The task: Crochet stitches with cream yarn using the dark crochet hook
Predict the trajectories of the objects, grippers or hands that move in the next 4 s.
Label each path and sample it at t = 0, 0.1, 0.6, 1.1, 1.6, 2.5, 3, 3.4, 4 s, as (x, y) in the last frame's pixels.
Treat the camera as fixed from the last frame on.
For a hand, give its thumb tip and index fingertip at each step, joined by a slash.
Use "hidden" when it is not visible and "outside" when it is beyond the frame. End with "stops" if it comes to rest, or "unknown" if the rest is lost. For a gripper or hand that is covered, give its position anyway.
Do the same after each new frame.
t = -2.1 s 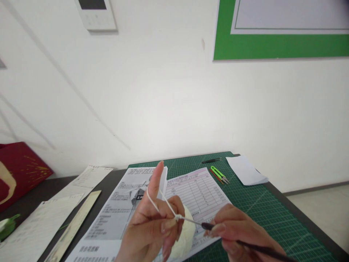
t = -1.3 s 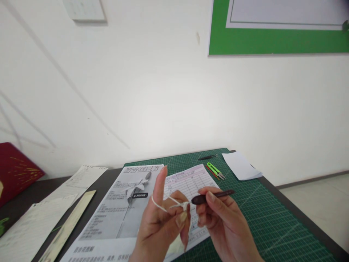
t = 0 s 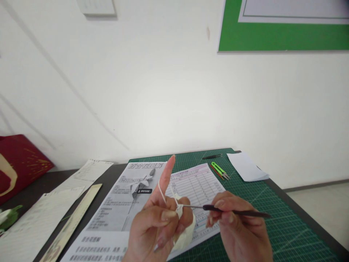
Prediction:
dark crochet hook: (224, 210) (223, 210) (222, 207) (213, 194) (199, 210) (220, 208) (213, 198) (210, 197) (230, 214)
cream yarn crochet piece: (179, 211) (179, 212) (179, 216) (192, 204) (190, 204) (177, 211) (180, 212) (193, 208) (192, 209)
left hand: (169, 211)/(176, 162) (168, 213)/(176, 163) (172, 215)/(178, 164) (190, 208)/(181, 169) (187, 206)/(187, 167) (171, 213)/(190, 171) (176, 214)/(188, 171) (192, 213)/(190, 167) (190, 214)/(188, 170)
right hand: (227, 215)/(224, 210) (227, 215)/(224, 211) (228, 206)/(224, 205) (215, 191)/(209, 188) (207, 232)/(202, 223) (226, 212)/(222, 208) (218, 194)/(213, 192) (215, 196)/(210, 193) (220, 214)/(216, 208)

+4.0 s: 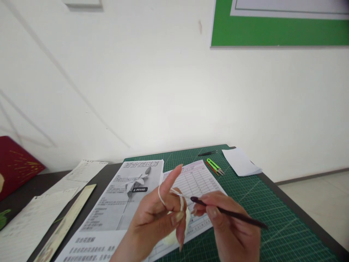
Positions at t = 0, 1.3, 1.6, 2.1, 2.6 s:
dark crochet hook: (219, 210) (203, 214) (199, 220) (204, 221) (211, 221)
cream yarn crochet piece: (182, 206) (174, 224) (172, 242) (173, 248) (173, 248)
left hand: (181, 211)/(179, 167) (166, 232)/(191, 176) (162, 241)/(201, 192) (164, 253)/(205, 199) (162, 256)/(201, 200)
right hand: (210, 210)/(206, 204) (209, 219)/(204, 218) (212, 217)/(205, 220) (222, 213)/(210, 219) (230, 217)/(216, 223)

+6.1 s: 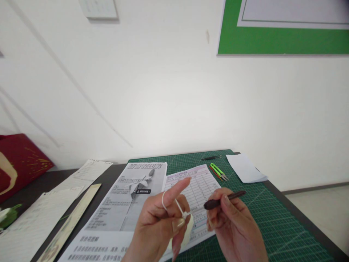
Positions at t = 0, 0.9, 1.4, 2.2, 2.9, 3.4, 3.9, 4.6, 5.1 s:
dark crochet hook: (216, 203) (203, 217) (217, 215) (220, 215) (215, 211) (212, 205) (219, 203) (217, 200) (226, 225)
cream yarn crochet piece: (185, 218) (183, 206) (182, 214) (176, 221) (179, 222) (183, 220) (188, 213) (191, 209) (194, 208)
left hand: (185, 218)/(186, 181) (180, 204)/(191, 176) (175, 217)/(196, 186) (169, 224)/(191, 192) (175, 228)/(188, 189) (182, 226)/(190, 189) (187, 219)/(184, 183) (190, 215)/(186, 178) (190, 201)/(179, 170)
right hand: (221, 195)/(215, 197) (207, 235)/(207, 227) (220, 220)/(215, 214) (226, 218)/(221, 220) (217, 209)/(214, 206) (215, 201)/(209, 200) (219, 197)/(214, 201) (219, 194)/(213, 196) (210, 221)/(211, 213)

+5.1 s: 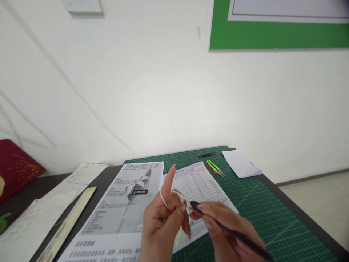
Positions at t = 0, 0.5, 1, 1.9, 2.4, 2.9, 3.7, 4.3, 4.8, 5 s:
dark crochet hook: (218, 222) (215, 220) (214, 214) (216, 217) (215, 215) (211, 206) (209, 193) (194, 216) (210, 209) (210, 206)
cream yarn crochet piece: (188, 207) (177, 211) (170, 214) (167, 223) (167, 227) (171, 227) (181, 204) (175, 204) (168, 211) (167, 212)
left hand: (183, 200)/(172, 170) (173, 215)/(186, 179) (165, 218)/(181, 179) (159, 229)/(183, 187) (160, 232)/(186, 188) (168, 232)/(187, 192) (183, 207)/(189, 184) (169, 205)/(173, 169) (163, 218)/(183, 180) (162, 220)/(182, 182)
right hand: (203, 219)/(203, 212) (209, 223)/(205, 218) (216, 218)/(214, 212) (218, 221)/(212, 227) (219, 219)/(213, 218) (216, 201)/(210, 201) (208, 190)/(202, 187) (193, 232)/(193, 224) (211, 212)/(209, 204) (212, 208)/(211, 202)

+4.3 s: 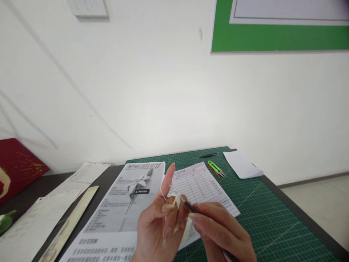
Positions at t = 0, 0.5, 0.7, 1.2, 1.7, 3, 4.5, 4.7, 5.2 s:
dark crochet hook: (196, 213) (213, 207) (212, 204) (212, 206) (212, 209) (205, 191) (210, 187) (209, 189) (208, 195)
cream yarn crochet piece: (178, 202) (171, 208) (171, 209) (168, 218) (167, 224) (187, 209) (197, 199) (198, 200) (200, 209)
left hand: (172, 203)/(176, 168) (167, 215)/(186, 179) (166, 217)/(185, 180) (161, 224)/(188, 184) (158, 229)/(186, 189) (187, 211)/(196, 191) (196, 196)/(193, 176) (195, 203)/(195, 182) (183, 209)/(187, 177)
right hand: (196, 229)/(196, 221) (214, 210)/(211, 203) (214, 207)/(213, 200) (215, 207)/(212, 207) (220, 212)/(216, 212) (207, 186)/(201, 187) (202, 188)/(199, 188) (203, 187)/(201, 191) (207, 192)/(204, 198)

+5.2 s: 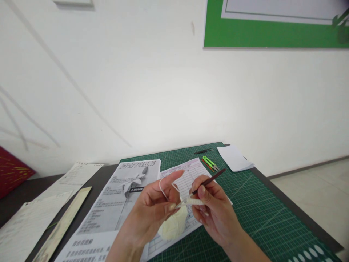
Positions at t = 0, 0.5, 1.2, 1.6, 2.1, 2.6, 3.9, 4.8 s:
dark crochet hook: (202, 188) (206, 186) (201, 182) (194, 175) (195, 179) (193, 184) (198, 180) (184, 177)
cream yarn crochet piece: (194, 202) (200, 200) (197, 198) (194, 190) (194, 193) (191, 199) (189, 196) (182, 189)
left hand: (177, 203)/(181, 172) (168, 190)/(168, 203) (133, 197)/(127, 223) (139, 163)/(143, 158) (153, 166)/(158, 164) (132, 172)/(137, 169) (189, 192)/(186, 165) (176, 181)/(172, 160)
right hand: (200, 185)/(198, 191) (203, 184)/(201, 189) (197, 181)/(197, 185) (193, 172)/(192, 177) (193, 178)/(192, 183) (191, 182)/(190, 187) (191, 183)/(189, 188) (184, 190)/(179, 188)

